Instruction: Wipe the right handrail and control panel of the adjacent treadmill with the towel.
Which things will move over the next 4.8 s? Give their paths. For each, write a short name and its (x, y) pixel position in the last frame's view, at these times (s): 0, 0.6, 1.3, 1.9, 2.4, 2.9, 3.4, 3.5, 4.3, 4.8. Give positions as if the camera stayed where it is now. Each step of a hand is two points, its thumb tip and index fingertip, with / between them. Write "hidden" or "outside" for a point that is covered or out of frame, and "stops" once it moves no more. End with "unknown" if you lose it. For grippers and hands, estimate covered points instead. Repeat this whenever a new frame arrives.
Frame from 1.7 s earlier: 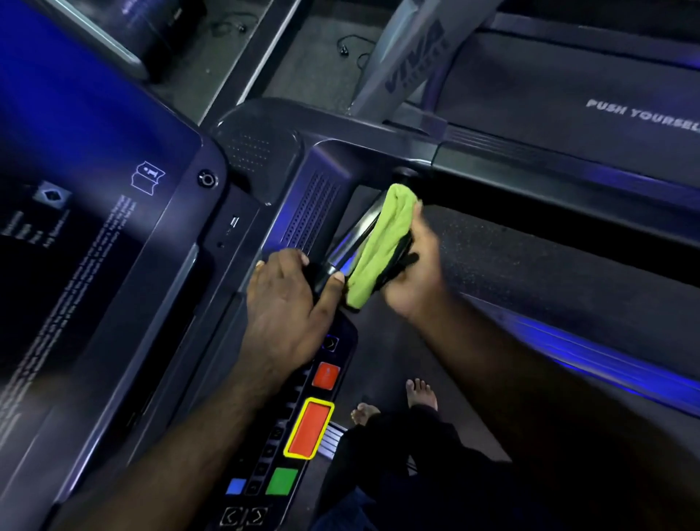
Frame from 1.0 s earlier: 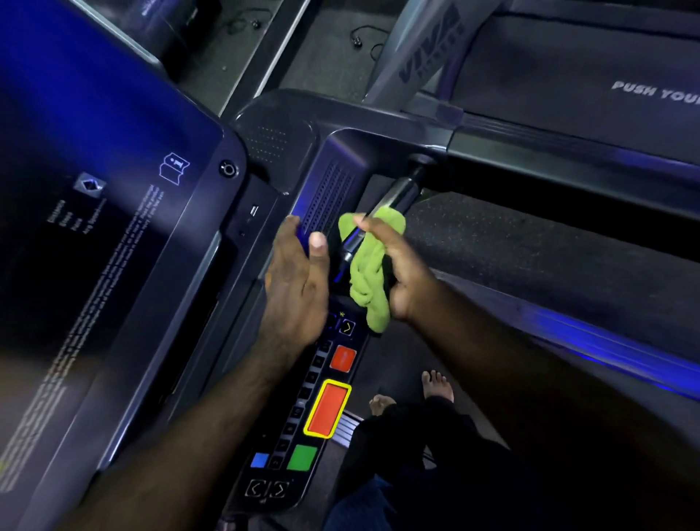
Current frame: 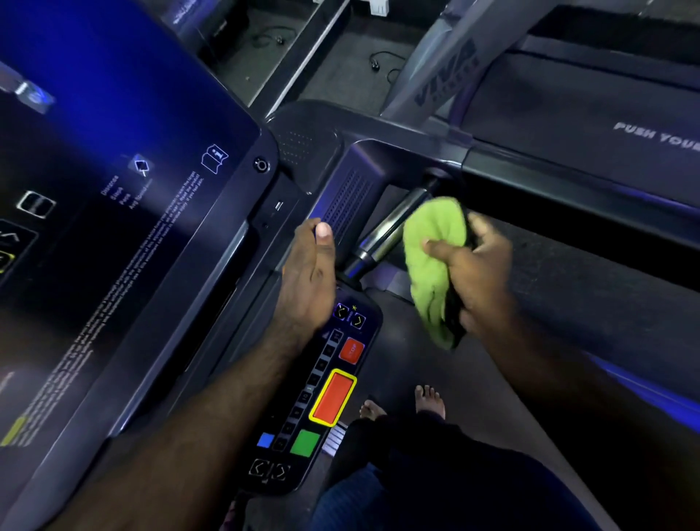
lime green and gray towel: (435, 266) (418, 193) (369, 230) (384, 201) (404, 198) (343, 162) (330, 195) (343, 195) (412, 104) (338, 103)
left hand: (319, 226)/(332, 231) (329, 229)/(337, 243) (333, 224)/(329, 250) (401, 263)/(370, 240) (396, 249)/(370, 241) (371, 218)/(294, 227) (373, 222)/(278, 219) (374, 224)/(287, 218) (425, 224)/(367, 213) (432, 209)/(378, 176)
right hand: (423, 241)/(444, 216) (384, 206)/(382, 200) (372, 224)/(365, 220) (372, 195)/(384, 205) (413, 219)/(393, 191) (358, 179)/(311, 180) (353, 218)/(345, 237) (372, 211)/(362, 234) (396, 111)/(374, 97) (341, 109)/(328, 103)

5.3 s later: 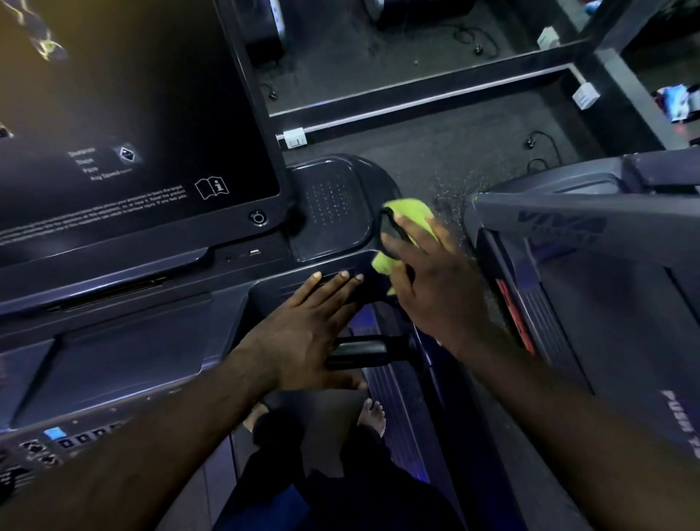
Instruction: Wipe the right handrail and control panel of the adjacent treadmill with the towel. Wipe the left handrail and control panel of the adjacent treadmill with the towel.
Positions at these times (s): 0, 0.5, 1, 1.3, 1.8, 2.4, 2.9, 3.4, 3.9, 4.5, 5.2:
lime green and gray towel: (404, 239) (366, 173) (434, 281) (440, 314) (370, 408) (318, 442) (411, 357) (404, 307) (414, 272) (397, 240) (375, 174)
left hand: (368, 376)/(360, 290) (367, 373)/(359, 293) (369, 385)/(364, 295) (369, 390)/(366, 298) (353, 396)/(360, 320) (320, 408)/(351, 399) (358, 309)/(328, 302) (411, 302)/(392, 272) (353, 354)/(342, 287) (357, 356)/(342, 282) (357, 352)/(347, 280)
right hand: (397, 261)/(385, 235) (345, 133)/(353, 163) (429, 245)/(421, 260) (433, 303)/(450, 282) (357, 368)/(377, 324) (256, 451)/(356, 366) (478, 359)/(476, 305) (391, 349)/(424, 243) (398, 297)/(409, 244) (388, 258)/(389, 213) (361, 144)/(362, 161)

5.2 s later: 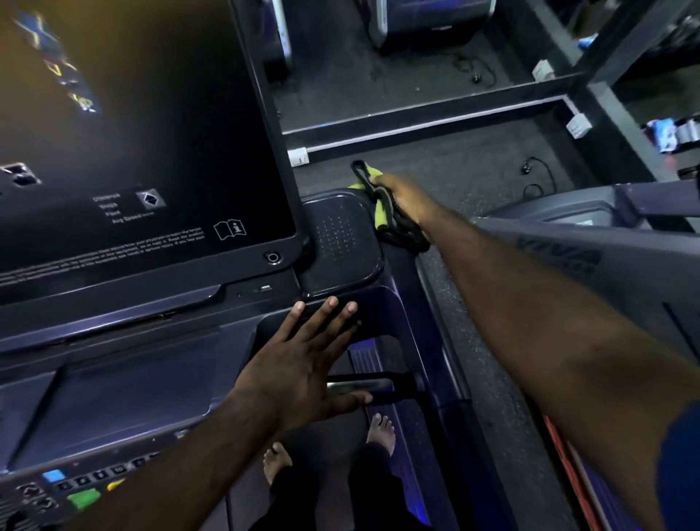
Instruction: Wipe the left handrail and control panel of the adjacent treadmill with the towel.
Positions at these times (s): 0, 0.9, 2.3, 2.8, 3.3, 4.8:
lime green and gray towel: (385, 210) (370, 249) (332, 201) (336, 200) (331, 198) (344, 241)
left hand: (368, 394)/(357, 317) (292, 420)/(307, 329) (297, 396)/(300, 322) (296, 395)/(300, 320) (298, 393)/(301, 320) (298, 411)/(305, 321)
right hand: (373, 182)/(372, 197) (371, 248)/(379, 209) (291, 230)/(287, 202) (299, 242)/(293, 215) (294, 234)/(288, 199) (309, 268)/(312, 242)

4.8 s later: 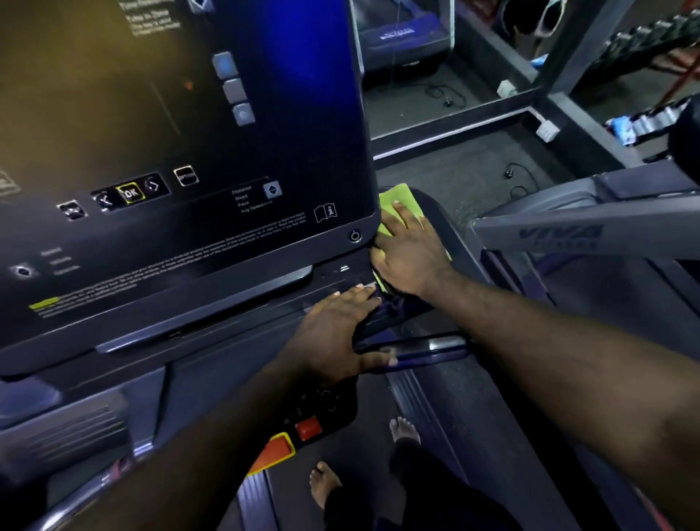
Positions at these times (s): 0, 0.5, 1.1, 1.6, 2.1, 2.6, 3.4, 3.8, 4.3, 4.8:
lime green and gray towel: (400, 224) (417, 201) (372, 195) (421, 199) (509, 324) (498, 310) (473, 262) (439, 335) (228, 436) (162, 430)
left hand: (397, 362)/(381, 293) (416, 328)/(385, 265) (418, 325)/(388, 263) (425, 332)/(389, 262) (427, 387)/(411, 338) (427, 377)/(410, 353) (458, 370)/(411, 350) (368, 418)/(355, 376) outside (163, 512)/(101, 477)
right hand: (375, 250)/(369, 232) (412, 200)/(412, 180) (357, 210)/(342, 201) (408, 195)/(422, 178) (486, 325)/(520, 294) (483, 290)/(498, 264) (462, 266)/(475, 240) (436, 373)/(419, 321) (261, 457)/(202, 414) (174, 461)/(112, 433)

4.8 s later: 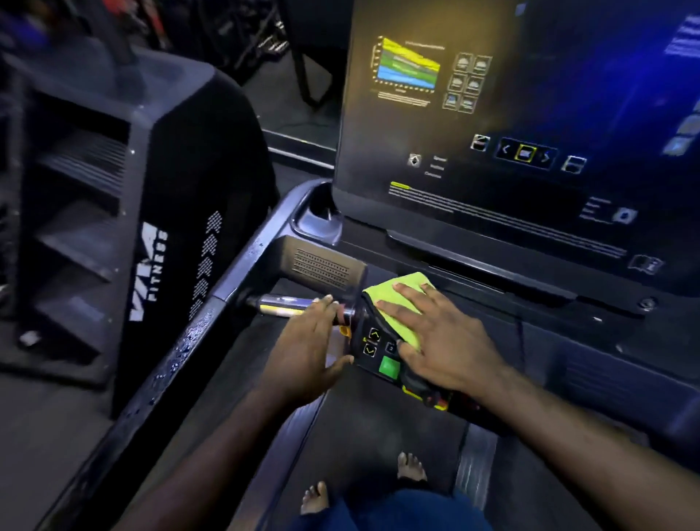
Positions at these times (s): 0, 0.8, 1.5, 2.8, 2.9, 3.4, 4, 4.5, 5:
lime green and gray towel: (402, 312) (268, 364) outside outside outside outside (60, 511) (171, 355) (143, 385)
left hand: (349, 358)/(335, 305) (242, 406)/(229, 383) outside outside outside outside outside outside/(27, 523) outside/(42, 488)
right hand: (393, 336)/(379, 288) (276, 380)/(226, 338) outside outside outside outside outside (122, 393)/(147, 375) (104, 434)/(119, 404)

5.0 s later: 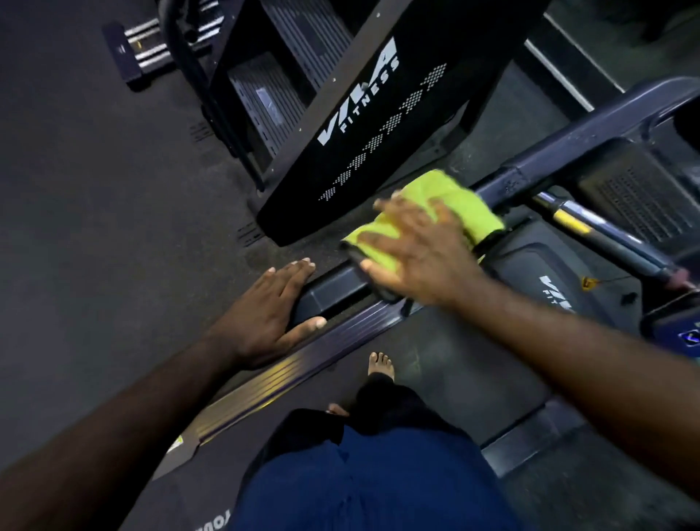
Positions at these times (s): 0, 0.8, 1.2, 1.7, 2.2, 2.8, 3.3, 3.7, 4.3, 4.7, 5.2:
lime green and gray towel: (424, 224) (483, 198) (366, 265) (468, 210) (475, 234) (439, 256) (391, 283) (367, 301) (239, 338) (309, 298) (340, 265)
left hand: (321, 317)/(310, 262) (298, 310)/(317, 272) (288, 312)/(313, 276) (298, 309)/(320, 274) (301, 308)/(322, 276) (302, 307)/(327, 277) (304, 307)/(326, 279) (297, 305)/(324, 277) (218, 301)/(237, 301) (192, 286)/(222, 296) (224, 286)/(252, 295)
right hand: (380, 250)/(384, 227) (436, 189)/(463, 171) (347, 253)/(376, 228) (457, 195)/(508, 192) (469, 217)/(471, 221) (433, 244)/(439, 246) (403, 265)/(429, 265) (353, 309)/(366, 304) (223, 331)/(259, 308) (252, 285)/(289, 282) (278, 294)/(301, 296)

